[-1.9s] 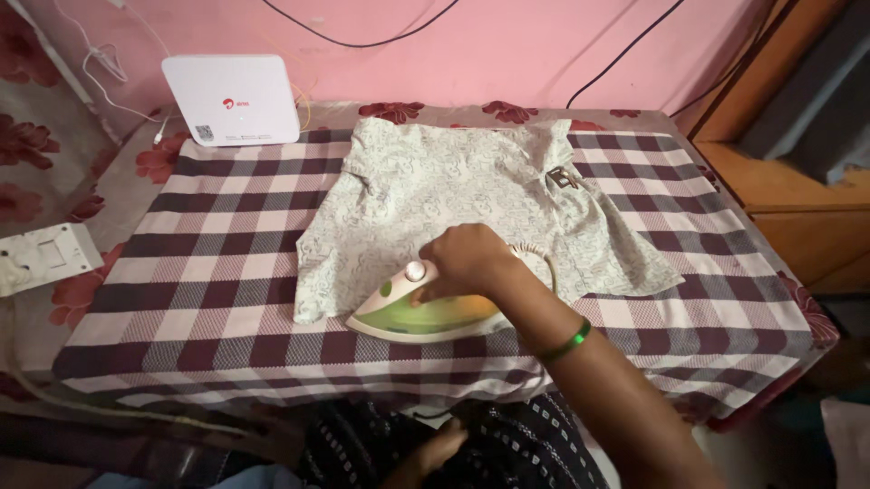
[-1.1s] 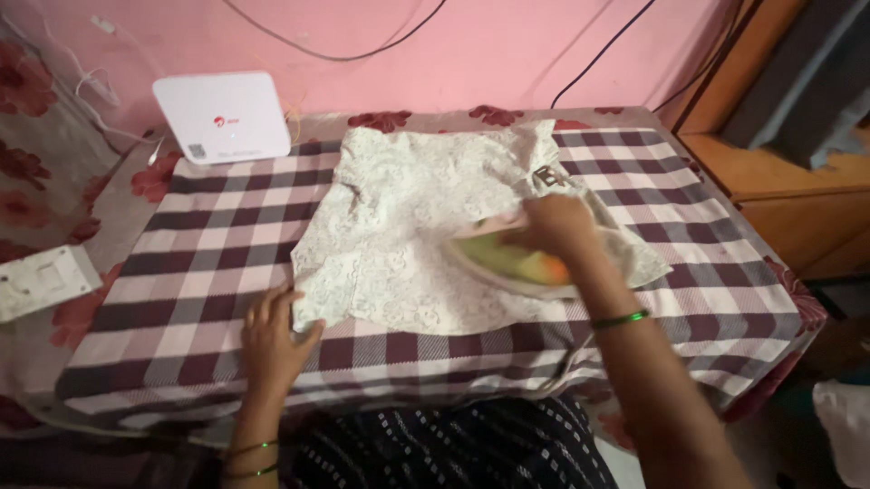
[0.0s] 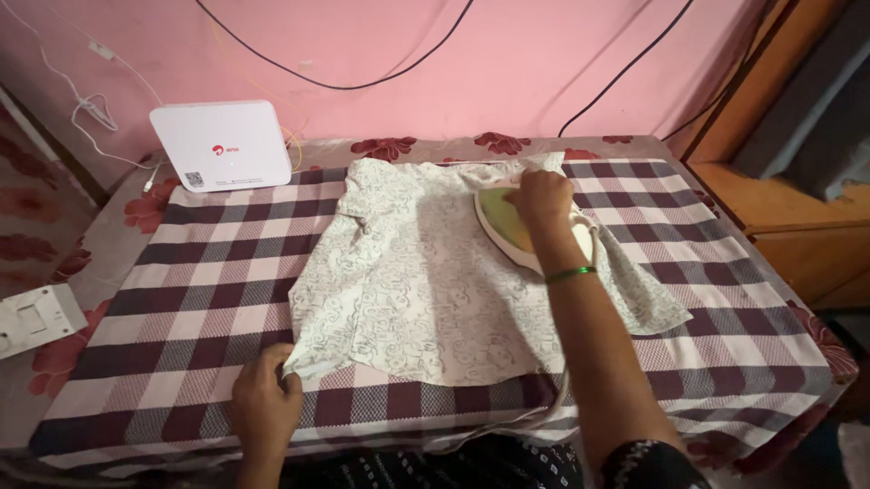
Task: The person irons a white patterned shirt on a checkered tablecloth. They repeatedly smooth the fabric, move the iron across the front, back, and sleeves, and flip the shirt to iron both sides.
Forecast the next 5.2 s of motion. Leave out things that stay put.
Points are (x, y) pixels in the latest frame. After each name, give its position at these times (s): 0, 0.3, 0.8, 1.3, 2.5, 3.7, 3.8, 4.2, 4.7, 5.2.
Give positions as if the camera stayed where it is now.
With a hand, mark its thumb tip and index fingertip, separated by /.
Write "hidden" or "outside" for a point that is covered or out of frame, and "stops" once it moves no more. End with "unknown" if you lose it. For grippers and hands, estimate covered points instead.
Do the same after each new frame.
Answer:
green and white iron: (527, 224) (529, 252) (560, 352) (483, 386) (611, 336) (788, 248) (787, 251) (788, 241) stops
white patterned shirt: (442, 265) (433, 264) (449, 262) (455, 260) (451, 272) (383, 288) (385, 292) (388, 294) (384, 299) (394, 311)
left hand: (290, 371)/(288, 351) (291, 372)/(286, 350) (294, 370)/(295, 356) (287, 370)/(292, 359) (466, 390)/(462, 352) (196, 365)/(176, 367) (226, 375)/(199, 373) (301, 387)/(285, 388) (277, 392)/(272, 393) (166, 417)/(162, 417)
right hand: (499, 203)/(525, 190) (508, 234)/(523, 208) (542, 331)/(560, 294) (463, 368)/(476, 323) (559, 291)/(585, 267) (737, 274)/(767, 262) (738, 279)/(765, 265) (782, 311)/(811, 308) (514, 265)/(517, 243) (783, 227)/(772, 236)

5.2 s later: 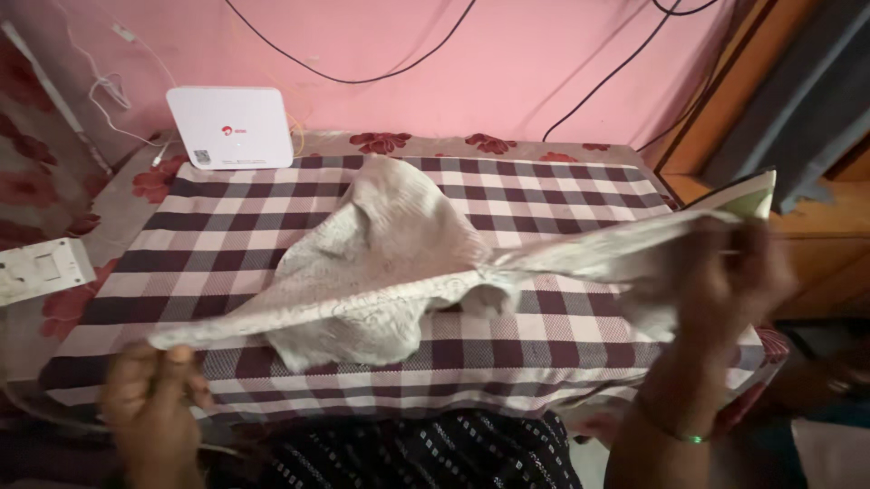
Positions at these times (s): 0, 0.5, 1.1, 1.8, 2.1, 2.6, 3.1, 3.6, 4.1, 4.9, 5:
green and white iron: (741, 201) (741, 201) (741, 201) (741, 201) (741, 201) (741, 201) (741, 201) (741, 201) (741, 201) (711, 245) (714, 233)
white patterned shirt: (387, 272) (392, 292) (392, 303) (472, 328) (450, 148) (447, 132) (444, 231) (446, 227) (455, 236) (424, 220) (424, 220)
left hand: (184, 346)/(180, 347) (267, 299)/(251, 292) (279, 354)/(235, 344) (203, 299)/(212, 289) (188, 71)/(173, 59) (250, 168)/(252, 170) (292, 314)/(295, 304) (399, 269)/(399, 256) (367, 254)/(344, 231) (308, 316)/(279, 312) (311, 318)/(285, 316)
right hand: (713, 219)/(705, 227) (554, 227)/(560, 209) (536, 331)/(540, 326) (759, 295)/(738, 284) (657, 58)/(668, 32) (639, 147)/(613, 143) (596, 289)/(593, 265) (493, 256)/(493, 243) (490, 271)/(504, 240) (719, 273)/(751, 271) (721, 264)/(756, 260)

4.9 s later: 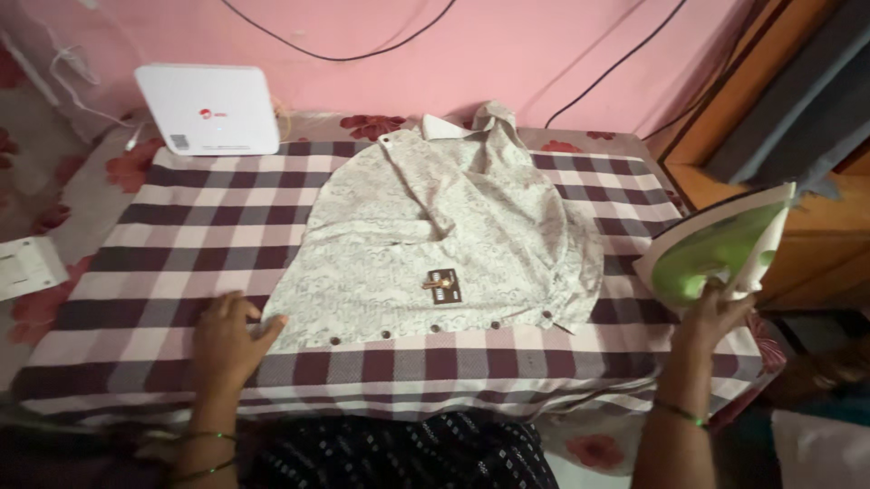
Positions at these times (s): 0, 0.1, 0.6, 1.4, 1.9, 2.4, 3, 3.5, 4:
green and white iron: (714, 254) (719, 241) (507, 265) (336, 263) (301, 301) (288, 295) (332, 267) (359, 231) (487, 298)
left hand: (286, 323)/(254, 319) (288, 325)/(261, 324) (273, 325)/(253, 331) (249, 309)/(238, 310) (175, 315)/(150, 307) (170, 322)/(152, 313) (193, 315)/(186, 307) (219, 310)/(215, 309) (233, 317)/(224, 321)
right hand: (715, 276)/(749, 275) (718, 268)/(754, 264) (523, 256)/(542, 232) (330, 259)/(349, 229) (296, 298)/(307, 259) (282, 293)/(303, 254) (322, 257)/(341, 229) (360, 227)/(387, 201) (491, 300)/(499, 268)

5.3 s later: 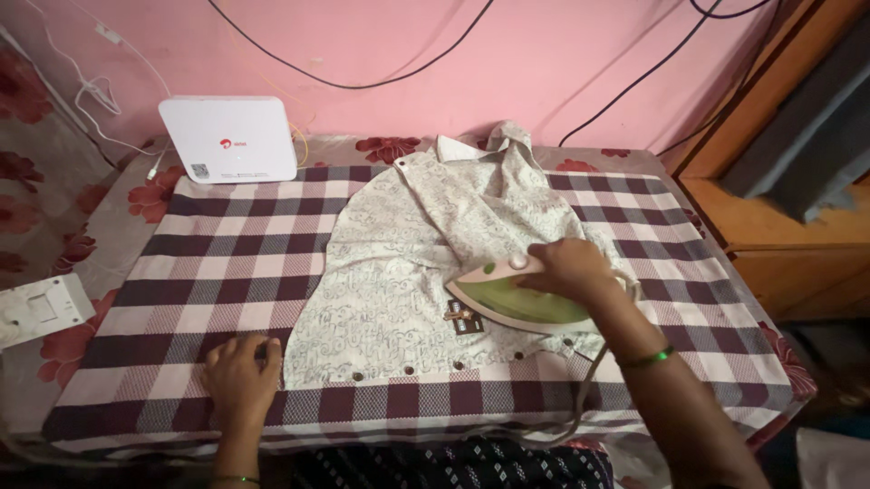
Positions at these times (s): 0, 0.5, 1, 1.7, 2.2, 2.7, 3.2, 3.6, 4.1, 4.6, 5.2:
green and white iron: (523, 296) (535, 309) (614, 310) (612, 271) (595, 303) (508, 289) (555, 316) (569, 310) (574, 324) (712, 242) (738, 279)
white patterned shirt: (442, 258) (444, 267) (453, 263) (480, 268) (467, 269) (447, 255) (451, 267) (448, 259) (460, 266) (470, 263) (445, 271)
left hand: (275, 343)/(265, 344) (303, 356)/(277, 352) (294, 353)/(276, 356) (285, 351)/(272, 350) (293, 350)/(274, 355) (285, 348)/(271, 350) (284, 348)/(272, 352) (281, 350)/(269, 352) (360, 298)/(342, 273) (339, 263)/(338, 257) (407, 311)/(405, 292)
right hand: (518, 288)/(538, 264) (513, 290)/(533, 267) (596, 300)/(609, 270) (571, 257)/(592, 242) (559, 290)/(576, 264) (489, 286)/(502, 259) (544, 307)/(549, 281) (563, 307)/(563, 275) (564, 315)/(565, 282) (719, 258)/(738, 250) (687, 305)/(712, 292)

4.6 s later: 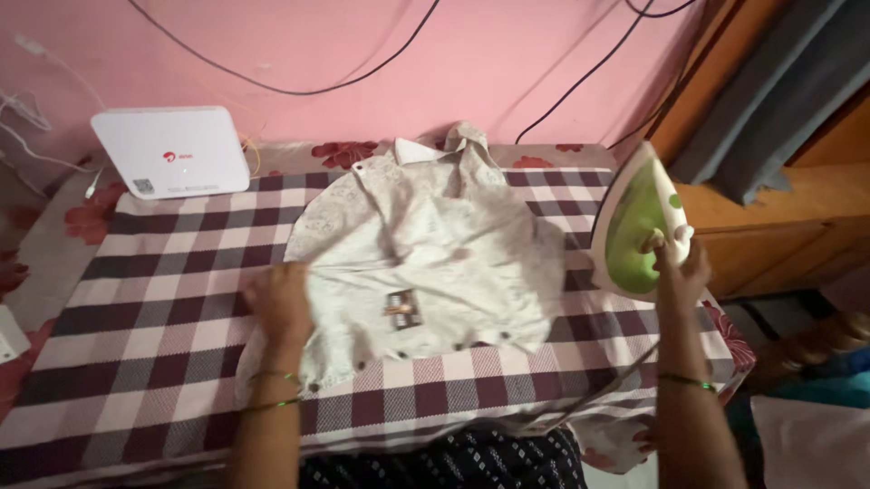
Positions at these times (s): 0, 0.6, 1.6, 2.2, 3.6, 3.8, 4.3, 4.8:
green and white iron: (639, 228) (659, 258) (643, 259) stops
white patterned shirt: (415, 265) (364, 265) (256, 347) (252, 348) (364, 245) (387, 132) (362, 266) (364, 296)
left hand: (296, 275)/(295, 269) (366, 317)/(364, 298) outside outside/(212, 475) (138, 174)/(142, 171) (8, 35)/(17, 22) (255, 344)/(263, 339) (263, 408)/(259, 404)
right hand: (657, 242)/(674, 234) (634, 289)/(656, 275) (487, 333)/(496, 304) (322, 215)/(311, 186) (615, 111)/(595, 111) (749, 40)/(768, 4) (531, 299)/(525, 289) (558, 328)/(560, 308)

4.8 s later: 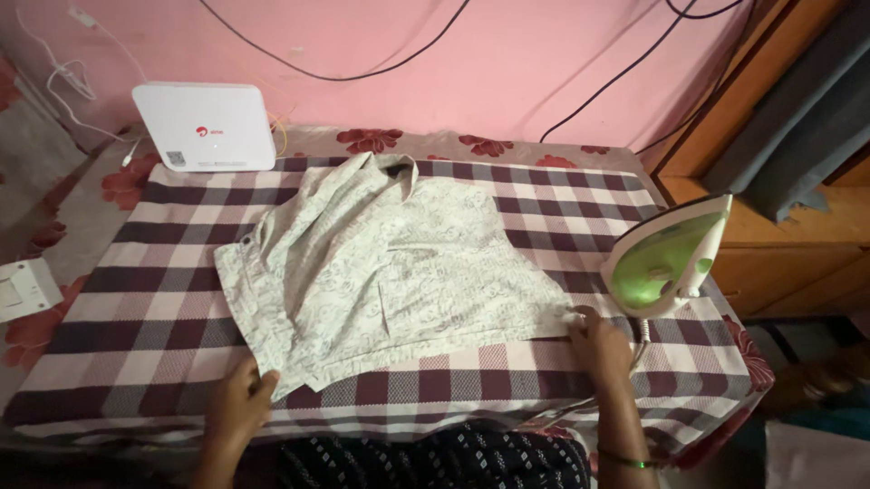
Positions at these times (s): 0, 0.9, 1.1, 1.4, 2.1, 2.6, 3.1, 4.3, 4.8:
green and white iron: (666, 258) (666, 258) (666, 258) (666, 258) (677, 251) (573, 304) (528, 243) (519, 243) (524, 305)
left hand: (277, 372)/(273, 368) (335, 286)/(313, 259) (313, 302)/(291, 274) (299, 330)/(269, 304) (272, 333)/(240, 320) (261, 336)/(227, 317) (270, 335)/(236, 317) (266, 337)/(252, 346) (260, 334)/(248, 348)
right hand: (571, 325)/(575, 306) (472, 247)/(494, 223) (487, 234)/(512, 213) (453, 326)/(463, 284) (665, 276)/(689, 271) (583, 300)/(602, 276) (524, 250)/(553, 237) (507, 256)/(530, 233) (517, 311)/(529, 277)

